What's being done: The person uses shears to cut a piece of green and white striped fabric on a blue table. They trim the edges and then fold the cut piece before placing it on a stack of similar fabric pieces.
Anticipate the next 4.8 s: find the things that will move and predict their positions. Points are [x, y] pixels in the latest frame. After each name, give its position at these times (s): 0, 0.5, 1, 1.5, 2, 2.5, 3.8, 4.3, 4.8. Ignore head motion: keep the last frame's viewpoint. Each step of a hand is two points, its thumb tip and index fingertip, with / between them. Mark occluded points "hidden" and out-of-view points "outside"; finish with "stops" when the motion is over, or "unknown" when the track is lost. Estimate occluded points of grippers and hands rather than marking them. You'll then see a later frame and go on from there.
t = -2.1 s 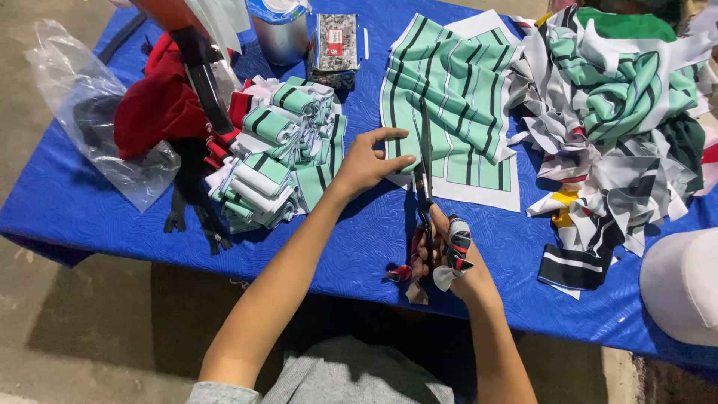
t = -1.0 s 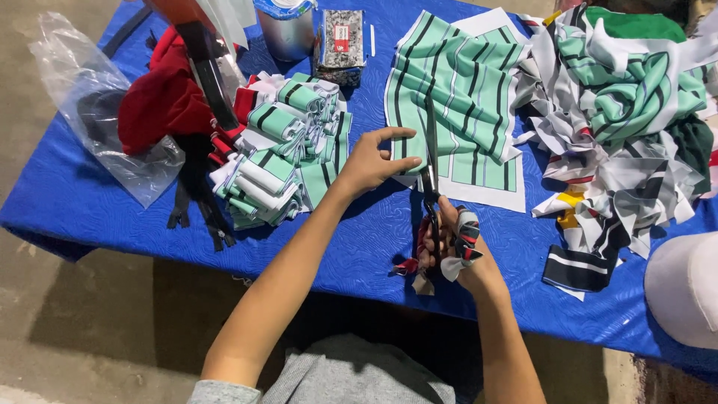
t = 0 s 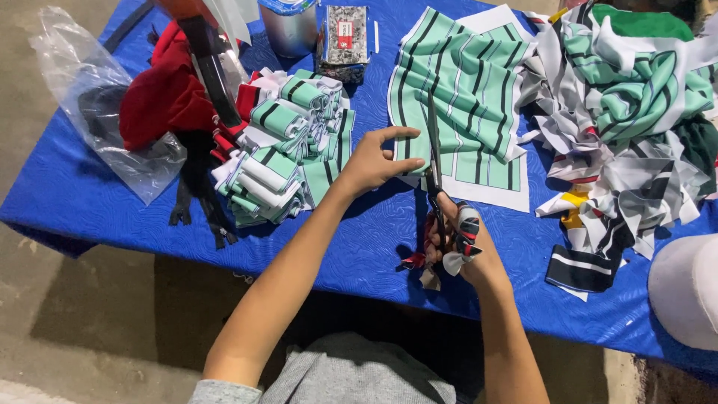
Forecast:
black shears with cloth-wrapped handles: [434, 191] [436, 186] [438, 180] [440, 186] [520, 222] [464, 87] [475, 232] [467, 256] [444, 222]
left hand: [422, 161]/[419, 130] [422, 165]/[420, 131] [422, 168]/[421, 132] [418, 163]/[418, 131] [437, 195]/[440, 164] [446, 169]/[433, 172] [421, 144]/[407, 146] [417, 144]/[399, 133] [422, 153]/[418, 153]
right hand: [440, 229]/[428, 208] [438, 195]/[422, 224] [449, 192]/[430, 224] [463, 202]/[440, 237] [578, 257]/[526, 277] [489, 66]/[468, 114] [521, 251]/[488, 286] [484, 263]/[467, 284] [447, 231]/[446, 271]

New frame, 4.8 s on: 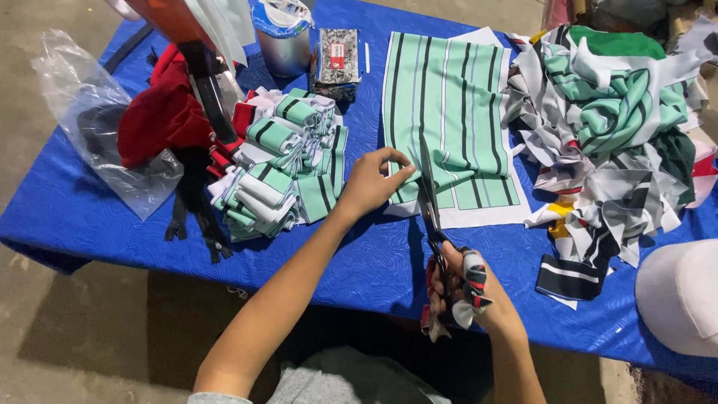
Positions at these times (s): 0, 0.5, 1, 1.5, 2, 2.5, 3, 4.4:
black shears with cloth-wrapped handles: [434, 233] [437, 228] [434, 226] [432, 227] [431, 229] [427, 221] [425, 219] [422, 206]
right hand: [438, 242]/[437, 281] [424, 238]/[435, 285] [429, 237]/[427, 285] [419, 253]/[418, 277] [420, 256]/[419, 282] [423, 236]/[418, 272] [424, 230]/[416, 276] [423, 217]/[414, 260]

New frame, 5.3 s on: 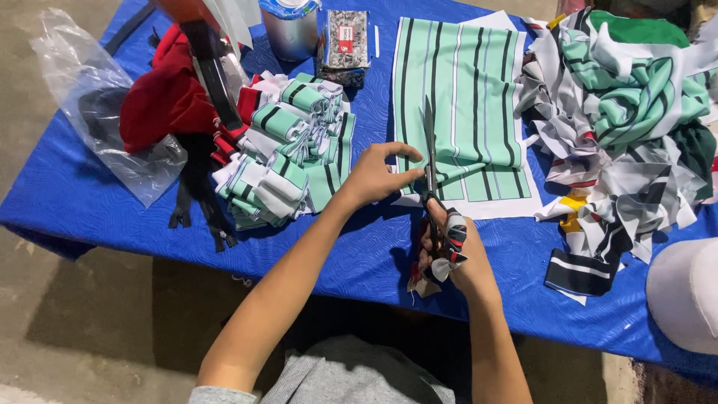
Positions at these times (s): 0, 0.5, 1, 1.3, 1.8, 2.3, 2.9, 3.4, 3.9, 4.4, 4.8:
black shears with cloth-wrapped handles: [431, 193] [433, 194] [433, 191] [433, 189] [432, 188] [433, 189] [431, 185] [430, 183] [432, 176] [433, 170] [431, 169]
left hand: [422, 171]/[422, 156] [412, 127]/[388, 118] [408, 131]/[404, 121] [412, 136]/[416, 133] [413, 141]/[417, 134] [413, 144]/[416, 135] [413, 145]/[417, 135] stops
right hand: [421, 210]/[408, 238] [430, 209]/[415, 236] [437, 203]/[421, 234] [436, 199]/[419, 231] [436, 198]/[417, 233] [437, 197]/[417, 234] [431, 227]/[424, 201] [430, 232]/[431, 189] [438, 202]/[436, 189] [425, 183]/[413, 222] [419, 174]/[412, 225]

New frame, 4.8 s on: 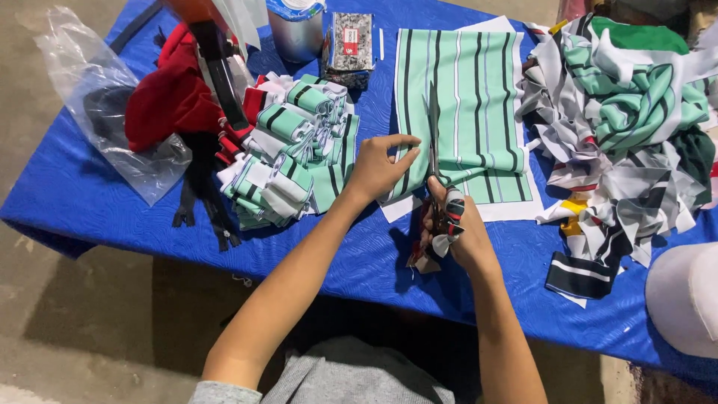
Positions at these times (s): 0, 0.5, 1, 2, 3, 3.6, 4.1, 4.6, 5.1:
black shears with cloth-wrapped handles: [434, 172] [434, 168] [434, 161] [437, 149] [437, 142] [437, 133] [437, 126] [449, 185] [520, 219]
green striped fabric sheet: [459, 103] [459, 104] [459, 103] [459, 104] [459, 103] [459, 104] [460, 103] [467, 104] [473, 111]
left hand: [417, 153]/[423, 142] [417, 153]/[423, 143] [418, 153]/[424, 142] [418, 154]/[424, 143] [420, 153]/[424, 142] [419, 154]/[425, 144] [419, 155]/[424, 144] [383, 133]/[385, 130] [473, 222]/[475, 202]
right hand: [423, 177]/[415, 227] [423, 171]/[416, 222] [425, 166]/[414, 214] [432, 148]/[419, 198] [432, 144]/[425, 193] [430, 136]/[420, 183] [437, 130]/[429, 171] [463, 190]/[449, 221] [563, 236]/[529, 271]

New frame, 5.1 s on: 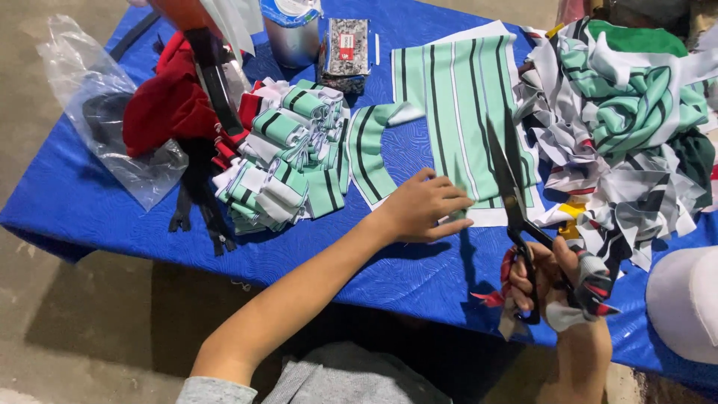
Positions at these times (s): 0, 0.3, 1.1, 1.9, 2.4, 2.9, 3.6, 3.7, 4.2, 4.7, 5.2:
black shears with cloth-wrapped handles: [516, 222] [473, 214] [448, 183] [453, 173] [464, 175] [468, 179] [465, 178] [464, 179] [462, 181] stops
narrow green striped fabric strip: [365, 144] [366, 140] [391, 194] stops
left hand: [469, 226]/[471, 205] [412, 138]/[409, 102] [431, 153]/[420, 150] [421, 117]/[417, 107] [434, 134]/[432, 120] [434, 136]/[433, 118] [439, 140]/[428, 114] [440, 140]/[429, 113] [438, 141]/[427, 116] stops
right hand: [559, 240]/[525, 275] [498, 232]/[478, 258] [466, 186]/[436, 216] [470, 179]/[447, 211] [483, 191]/[453, 217] [487, 192]/[461, 219] [476, 196]/[457, 223] [474, 198]/[455, 225] [469, 197]/[454, 224] [465, 203]/[453, 230] [453, 197]/[446, 225]

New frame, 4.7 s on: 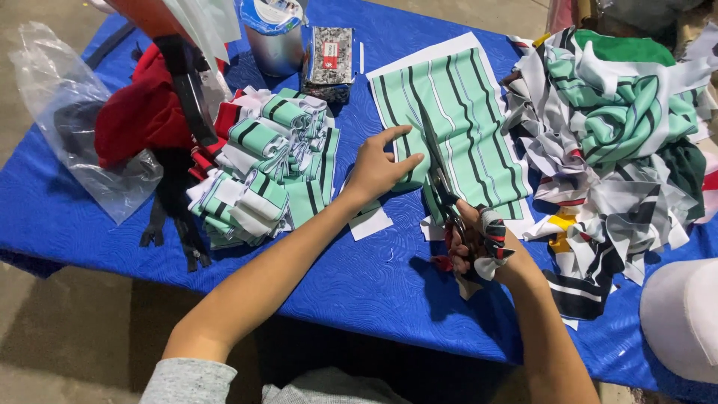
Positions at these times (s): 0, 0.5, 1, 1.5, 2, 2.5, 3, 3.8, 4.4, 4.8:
black shears with cloth-wrapped handles: [445, 195] [442, 190] [441, 186] [440, 182] [443, 178] [443, 177] [442, 174] [439, 158] stops
green striped fabric sheet: [453, 125] [452, 124] [452, 124] [449, 122] [449, 120] [450, 119] [450, 118] [446, 114] stops
right hand: [448, 217]/[438, 244] [436, 211]/[431, 239] [434, 210]/[432, 239] [436, 208]/[437, 238] [438, 203]/[441, 233] [437, 200]/[442, 230] [435, 187]/[441, 217] [433, 173]/[446, 213] [443, 171]/[447, 201] [437, 174]/[439, 191]

